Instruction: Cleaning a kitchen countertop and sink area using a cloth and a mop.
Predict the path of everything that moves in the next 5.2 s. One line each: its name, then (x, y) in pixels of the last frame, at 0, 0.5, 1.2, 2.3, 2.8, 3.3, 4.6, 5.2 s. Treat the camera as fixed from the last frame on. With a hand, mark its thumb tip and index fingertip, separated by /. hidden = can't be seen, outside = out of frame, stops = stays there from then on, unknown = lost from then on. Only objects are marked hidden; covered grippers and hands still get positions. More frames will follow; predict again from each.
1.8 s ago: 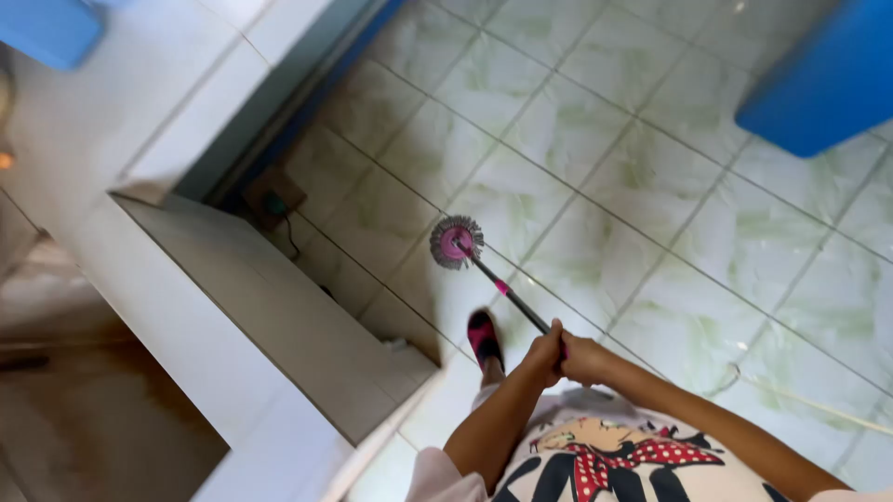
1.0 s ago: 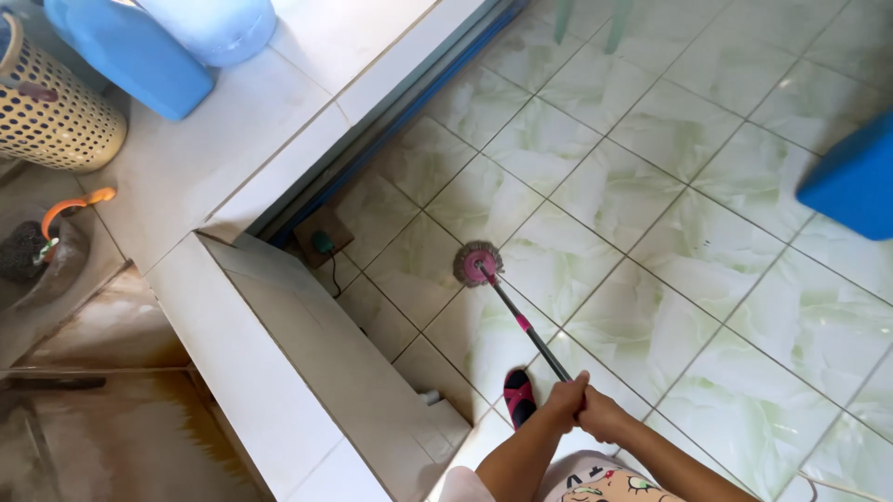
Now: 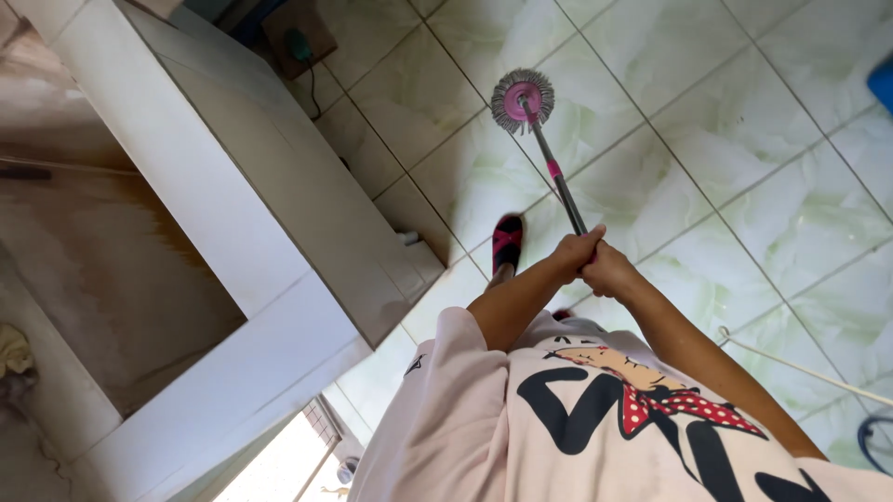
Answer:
pink spin mop: (554, 169) (460, 161) (510, 250) (436, 428) outside outside (197, 443) hidden
left hand: (603, 225)/(601, 250) (520, 196)/(529, 219) (564, 250)/(589, 266) (476, 393)/(513, 382) (316, 457)/(316, 433) (275, 457)/(273, 433) (427, 56)/(422, 33) outside
right hand: (584, 269)/(585, 253) (516, 245)/(513, 219) (587, 297)/(572, 268) (501, 459)/(502, 414) (298, 488)/(294, 480) (243, 487)/outside (449, 100)/(412, 20) outside

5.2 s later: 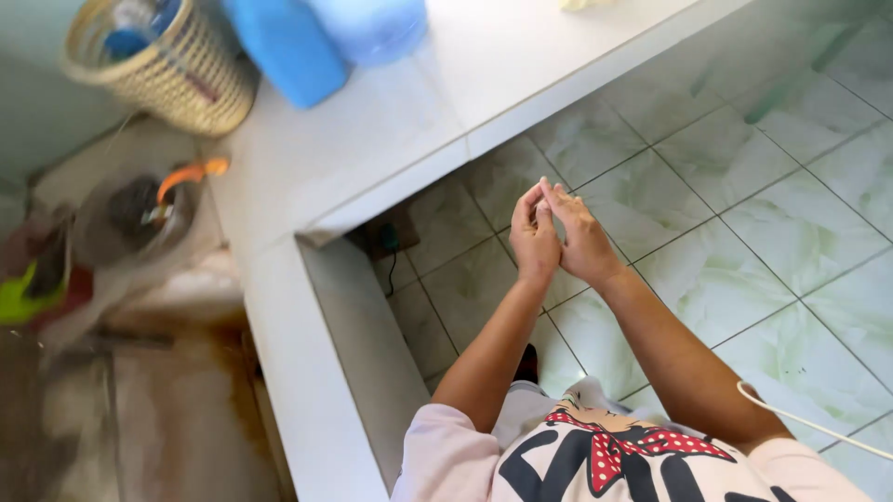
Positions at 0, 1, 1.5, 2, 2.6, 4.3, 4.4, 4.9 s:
small yellow wiping cloth: (586, 4) outside outside (465, 77) (431, 61) outside outside (539, 29)
left hand: (541, 202)/(541, 185) (597, 20)/outside (577, 48)/(574, 43) (478, 154)/(467, 125) (446, 120)/(440, 99) (491, 33)/(486, 19) (494, 39)/(490, 26) (547, 112)/(544, 91)
right hand: (545, 225)/(546, 180) (598, 20)/outside (581, 32)/(578, 26) (473, 127)/(465, 111) (448, 112)/(439, 89) (493, 16)/(487, 9) (499, 23)/(493, 15) (554, 101)/(547, 83)

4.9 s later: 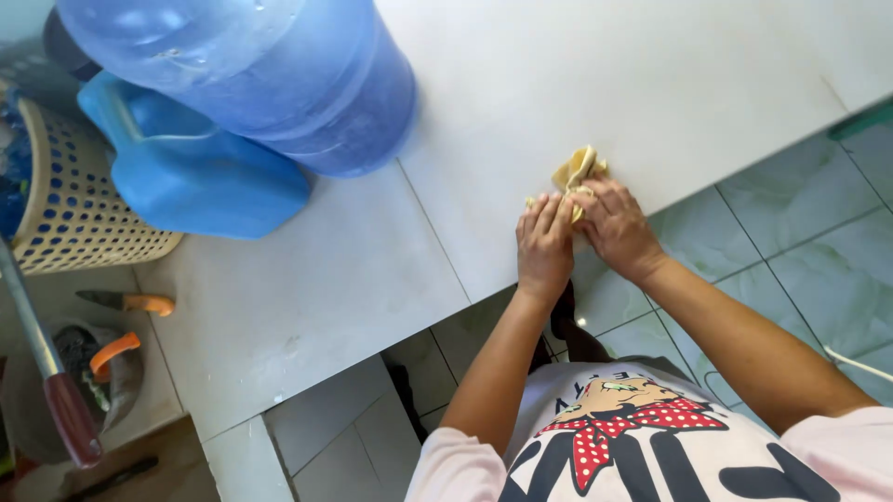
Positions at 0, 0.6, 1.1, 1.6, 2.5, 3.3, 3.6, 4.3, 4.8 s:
small yellow wiping cloth: (576, 179) (665, 115) outside (657, 109) outside outside outside (550, 103) (519, 189)
left hand: (567, 225)/(569, 196) (669, 159)/(666, 119) (691, 20)/outside (658, 150)/(654, 115) outside (526, 22)/(515, 5) outside (552, 141)/(544, 122) (521, 221)/(514, 200)
right hand: (579, 217)/(574, 191) (666, 154)/(675, 112) (696, 11)/outside (660, 142)/(649, 102) outside (534, 20)/outside outside (563, 131)/(547, 104) (538, 206)/(518, 183)

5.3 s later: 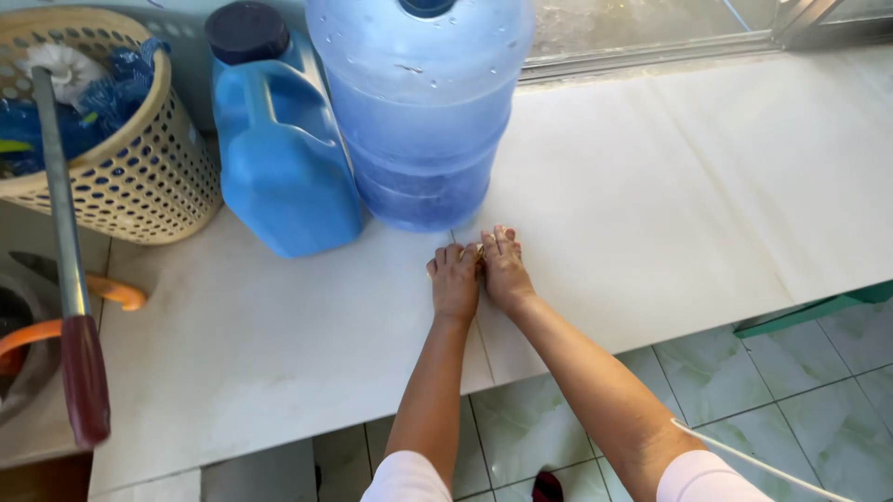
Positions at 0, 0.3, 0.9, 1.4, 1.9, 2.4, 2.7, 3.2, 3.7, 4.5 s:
small yellow wiping cloth: (480, 251) (473, 276) (426, 413) (364, 275) (364, 288) (299, 498) (232, 371) (201, 281) (196, 427) (76, 357)
left hand: (474, 266)/(474, 246) (457, 296)/(462, 279) (412, 450)/(409, 418) (360, 292)/(358, 268) (357, 311)/(357, 290) outside/(286, 481) (229, 427)/(217, 406) (196, 275)/(194, 259) (191, 433)/(184, 412) (81, 375)/(60, 353)
right hand: (484, 261)/(486, 231) (476, 293)/(471, 268) (432, 440)/(416, 412) (373, 286)/(366, 259) (374, 307)/(365, 284) (315, 499)/(295, 471) (267, 412)/(244, 375) (197, 269)/(185, 248) (206, 424)/(194, 411) (99, 363)/(58, 343)

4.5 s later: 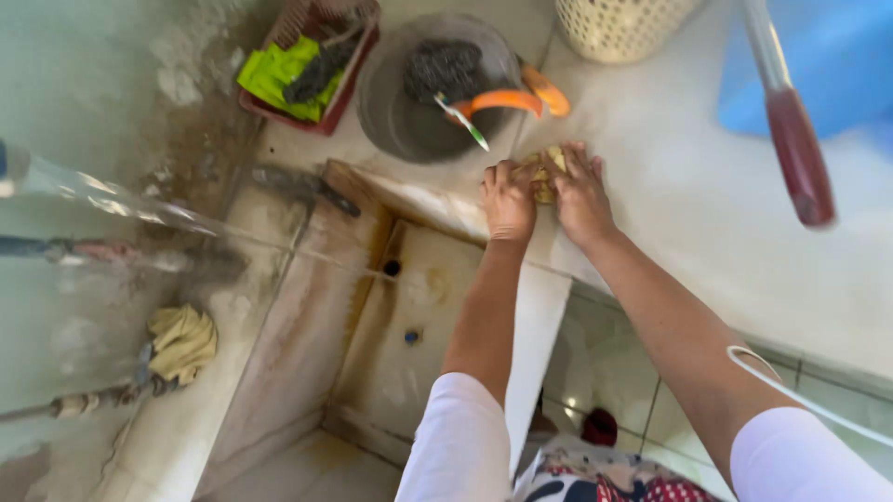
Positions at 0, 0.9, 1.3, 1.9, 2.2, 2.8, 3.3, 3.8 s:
small yellow wiping cloth: (544, 173) (476, 445) (491, 388) (536, 219) (505, 350) outside (457, 411) outside
left hand: (535, 188)/(537, 164) (466, 465)/(465, 447) (481, 400)/(478, 385) (521, 238)/(525, 218) (491, 362)/(496, 344) outside (449, 420)/(445, 407) outside
right hand: (558, 186)/(543, 156) (496, 462)/(474, 441) (503, 400)/(489, 388) (545, 245)/(531, 224) (521, 366)/(501, 352) outside (466, 439)/(451, 426) outside

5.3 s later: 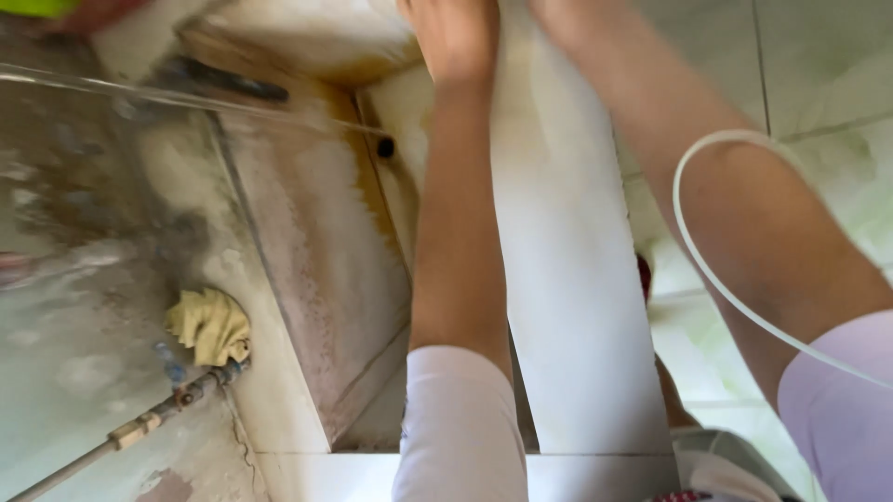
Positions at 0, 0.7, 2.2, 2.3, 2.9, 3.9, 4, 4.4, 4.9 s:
small yellow wiping cloth: hidden (547, 366) outside (560, 443) (549, 187) outside outside (537, 362) (525, 102)
right hand: (538, 15)/(529, 16) (560, 394)/(542, 378) outside (574, 464)/(549, 448) (551, 201)/(535, 172) outside outside (552, 385)/(533, 371) (534, 119)/(519, 101)

